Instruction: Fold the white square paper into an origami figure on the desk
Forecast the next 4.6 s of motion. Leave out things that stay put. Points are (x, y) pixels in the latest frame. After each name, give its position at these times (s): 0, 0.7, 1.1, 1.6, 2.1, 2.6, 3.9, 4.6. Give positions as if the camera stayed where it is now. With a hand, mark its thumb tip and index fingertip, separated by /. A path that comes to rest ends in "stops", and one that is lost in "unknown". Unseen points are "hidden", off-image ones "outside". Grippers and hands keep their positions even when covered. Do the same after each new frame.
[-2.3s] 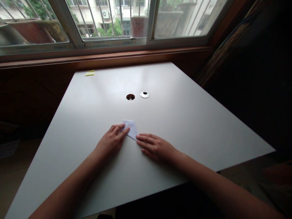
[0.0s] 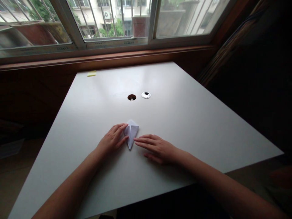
folded white origami paper: (132, 132) (128, 130) (127, 136) stops
left hand: (127, 138)/(129, 125) (125, 133)/(124, 122) (124, 133)/(123, 129) (124, 133)/(121, 132) (122, 131)/(117, 133) (122, 131)/(118, 133) (122, 131)/(117, 132) (119, 131)/(117, 129)
right hand: (146, 156)/(135, 143) (135, 136)/(129, 133) (135, 140)/(128, 139) (134, 141)/(128, 140) (134, 141)/(128, 139) (131, 145)/(125, 139) stops

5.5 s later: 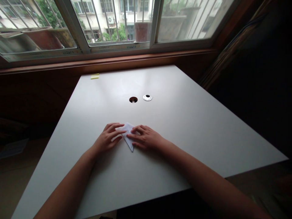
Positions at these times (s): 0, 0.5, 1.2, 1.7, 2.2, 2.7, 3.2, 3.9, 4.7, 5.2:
folded white origami paper: (128, 134) (130, 134) (130, 134) (130, 133) (130, 133) (130, 133) (131, 131) (132, 132) (129, 131) (139, 138)
left hand: (121, 137)/(127, 132) (125, 143)/(129, 132) (129, 146)/(130, 132) (131, 146)/(130, 133) (130, 153)/(131, 132) (130, 149)/(130, 130) (129, 144)/(132, 131) (127, 137)/(130, 136) (125, 131)/(120, 116) (127, 133)/(126, 121)
right hand: (133, 145)/(127, 135) (135, 141)/(130, 133) (135, 141)/(129, 131) (135, 141)/(129, 132) (135, 141)/(129, 132) (134, 143)/(130, 130) (136, 137)/(131, 130) (137, 134)/(135, 134) (137, 132)/(134, 122) (140, 128)/(138, 129)

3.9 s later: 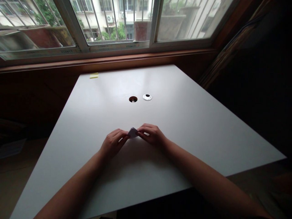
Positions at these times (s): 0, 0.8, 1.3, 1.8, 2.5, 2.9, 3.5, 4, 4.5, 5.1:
folded white origami paper: (133, 133) (130, 131) (139, 138) (136, 124) (148, 125) (140, 123) (145, 123) (145, 123) (145, 122) (145, 120)
left hand: (128, 138)/(131, 136) (126, 132)/(120, 116) (128, 133)/(127, 121) (129, 131)/(125, 122) (150, 125)/(148, 126) (142, 124)/(141, 125) (144, 126)/(141, 120) (144, 125)/(137, 114) (144, 126)/(137, 114) (144, 127)/(135, 113)
right hand: (138, 134)/(136, 134) (138, 132)/(135, 122) (140, 129)/(138, 129) (148, 123)/(147, 110) (154, 119)/(153, 110) (153, 120)/(150, 111) (153, 119)/(152, 113) (152, 118)/(152, 114) (153, 117)/(153, 113) (152, 118)/(149, 115)

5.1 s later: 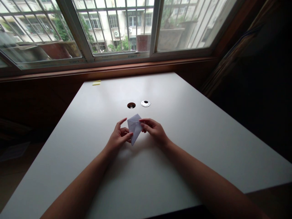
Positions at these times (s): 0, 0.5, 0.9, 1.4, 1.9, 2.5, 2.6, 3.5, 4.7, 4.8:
folded white origami paper: (135, 127) (133, 127) (132, 127) (131, 128) (136, 120) (134, 124) (134, 124) (132, 126) (135, 127) (136, 129)
left hand: (133, 133)/(127, 119) (129, 129)/(126, 119) (128, 129)/(125, 120) (126, 127)/(126, 121) (128, 128)/(127, 121) (131, 132)/(126, 119) (131, 131)/(125, 118) (125, 126)/(126, 126) (127, 127)/(130, 122) (127, 126)/(130, 122)
right hand: (142, 125)/(140, 121) (142, 129)/(138, 122) (140, 131)/(137, 123) (140, 131)/(138, 126) (142, 127)/(142, 126) (143, 131)/(140, 131) (144, 131)/(140, 131) (139, 131)/(140, 133) (147, 126)/(141, 122) (147, 126)/(140, 124)

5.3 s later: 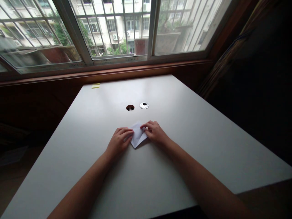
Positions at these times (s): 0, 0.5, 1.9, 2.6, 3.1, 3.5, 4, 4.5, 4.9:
folded white origami paper: (138, 134) (134, 135) (137, 129) (137, 130) (138, 130) (136, 135) (139, 139) (139, 144) (139, 144)
right hand: (146, 131)/(140, 129) (139, 142)/(136, 139) (146, 127)/(144, 127) (141, 139)/(142, 118) (146, 130)/(145, 126) (147, 136)/(144, 138) (146, 145)/(148, 145) (142, 157)/(144, 147) (142, 154)/(145, 148)

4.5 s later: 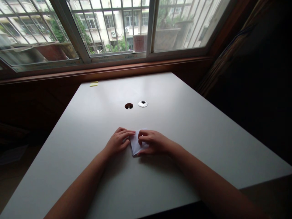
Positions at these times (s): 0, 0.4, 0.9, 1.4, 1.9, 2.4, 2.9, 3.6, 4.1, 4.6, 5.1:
folded white origami paper: (136, 143) (137, 143) (137, 142) (141, 141) stops
left hand: (127, 140)/(137, 135) (129, 139)/(137, 136) (130, 138)/(136, 135) (133, 143)/(138, 137) (137, 148)/(140, 141) (138, 148)/(141, 140) (139, 149)/(142, 142) (139, 147)/(141, 140) (139, 147)/(140, 139) (139, 147)/(140, 139) (140, 149)/(141, 140)
right hand: (139, 156)/(142, 146) (139, 153)/(142, 147) (139, 155)/(144, 147) (142, 150)/(148, 146) (144, 147)/(140, 142) (146, 143)/(141, 139) (146, 143)/(141, 139) (147, 151)/(139, 135) (147, 153)/(137, 134) (147, 153)/(138, 135) (145, 145)/(138, 133)

